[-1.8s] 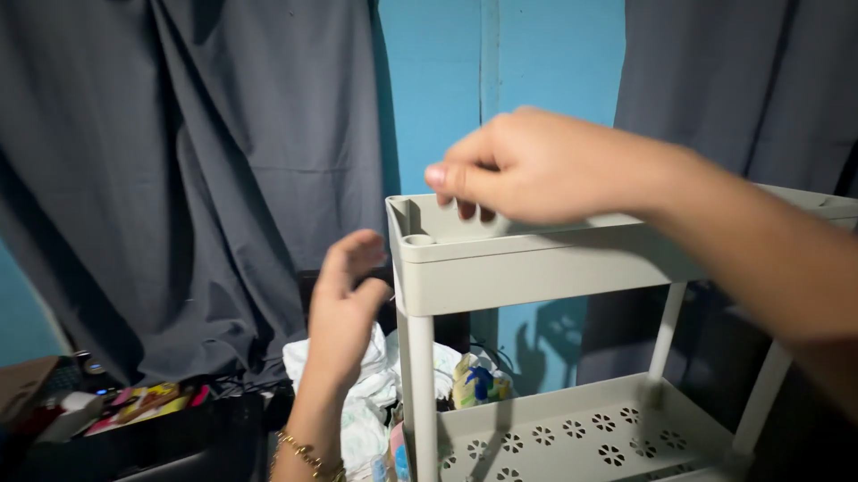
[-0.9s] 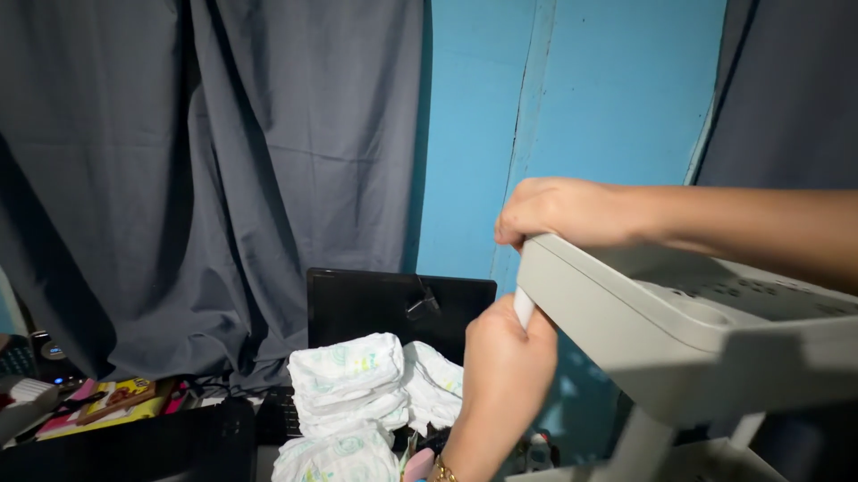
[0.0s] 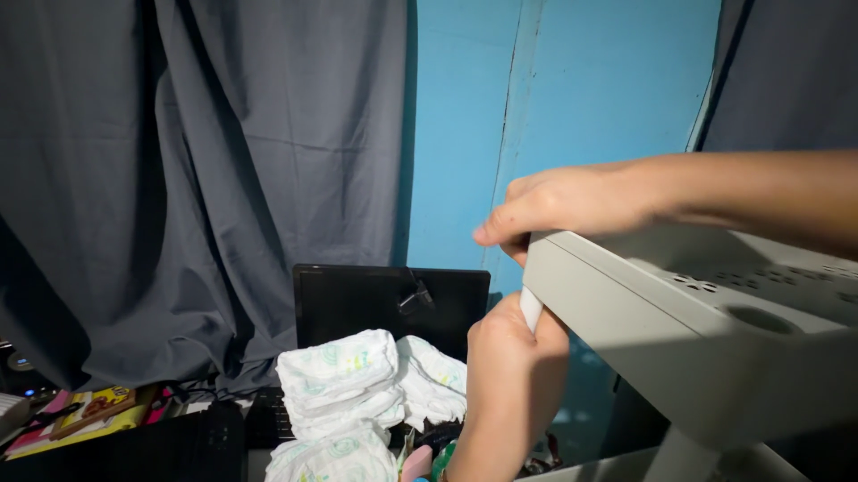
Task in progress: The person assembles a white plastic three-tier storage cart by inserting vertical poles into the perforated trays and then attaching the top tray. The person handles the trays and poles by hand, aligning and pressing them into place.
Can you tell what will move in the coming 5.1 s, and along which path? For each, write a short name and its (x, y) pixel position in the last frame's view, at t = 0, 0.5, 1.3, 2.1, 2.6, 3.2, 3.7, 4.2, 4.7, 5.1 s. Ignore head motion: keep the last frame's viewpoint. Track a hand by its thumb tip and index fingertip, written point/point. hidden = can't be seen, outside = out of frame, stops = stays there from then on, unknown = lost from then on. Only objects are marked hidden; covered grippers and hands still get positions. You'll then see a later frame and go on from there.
white plastic three-tier storage cart: (697, 395) (698, 398) (786, 432) (758, 443) (760, 428) (735, 429) (743, 433) (748, 457) (748, 457) outside
left hand: (556, 294)/(557, 327) (558, 295)/(556, 340) (563, 398)/(540, 386) (669, 425)/(653, 450) (698, 414)/(691, 398) (682, 418)/(685, 411) (645, 408)/(630, 406) outside/(771, 446) outside outside
right hand: (486, 244)/(547, 270) (510, 249)/(552, 252) (638, 183)/(568, 224) (643, 318)/(663, 391) (726, 382)/(664, 426) (689, 390)/(683, 432) (652, 263)/(598, 282) outside outside outside/(837, 317)

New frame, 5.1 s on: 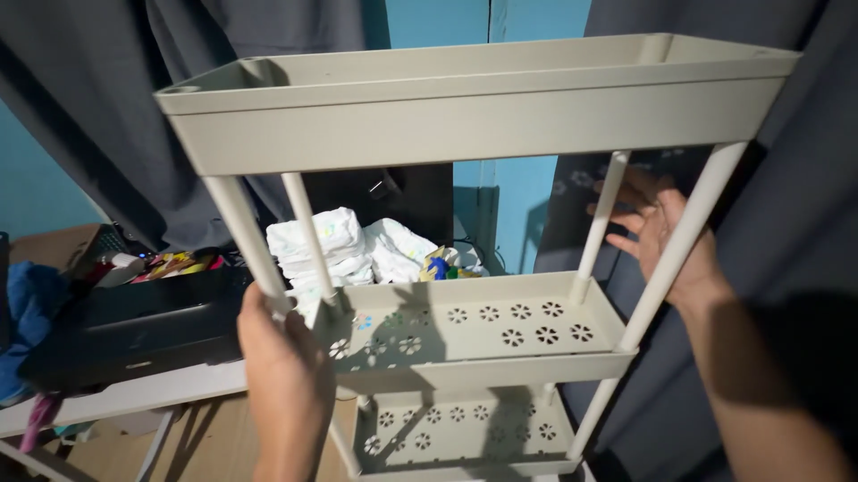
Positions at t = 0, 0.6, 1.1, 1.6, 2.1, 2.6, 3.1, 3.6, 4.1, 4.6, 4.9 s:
white plastic three-tier storage cart: (463, 308) (468, 309) (444, 308) (470, 304) (462, 298) (455, 296) (446, 292) (446, 292) (440, 298) (467, 308) (462, 303)
left hand: (293, 319)/(263, 282) (297, 279)/(272, 250) (500, 210)/(454, 154) (816, 8)/(714, 38) (712, 61)/(683, 81) (739, 55)/(701, 76) (720, 49)/(681, 78) (717, 50)/(677, 78) (849, 27)/(748, 58) outside/(760, 89) (855, 27)/(750, 94)
right hand: (662, 183)/(618, 173) (641, 204)/(634, 189) (654, 181)/(638, 175) (676, 171)/(643, 161) (645, 174)/(640, 155) (654, 165)/(626, 168) (630, 182)/(618, 177) (640, 168)/(607, 181) (708, 190)/(680, 178) (711, 216)/(665, 219) (707, 215)/(655, 242)

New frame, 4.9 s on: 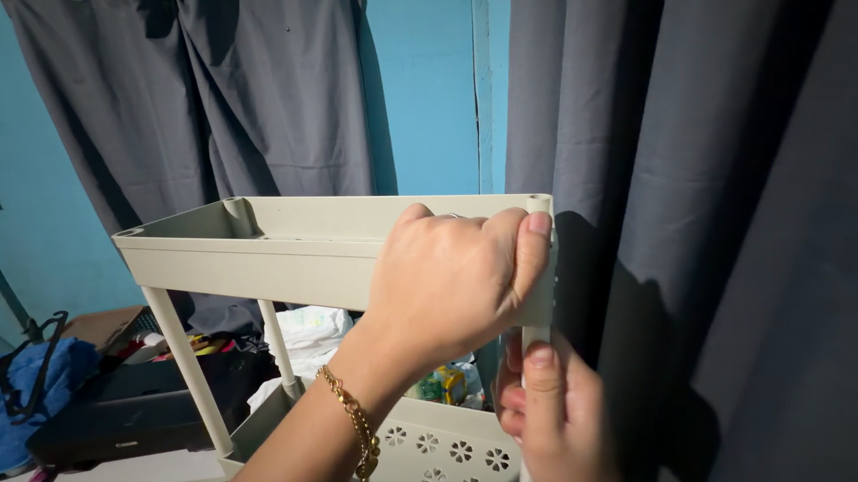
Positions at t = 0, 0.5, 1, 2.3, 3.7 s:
white plastic three-tier storage cart: (375, 408) (377, 407) (370, 410) (419, 408) (457, 409)
left hand: (543, 224)/(504, 260) (543, 213)/(505, 258) (527, 214)/(497, 258) (221, 409)/(235, 406) outside
right hand: (540, 345)/(509, 365) (538, 345)/(515, 347) (536, 335)/(507, 363) (517, 391)/(520, 394) outside

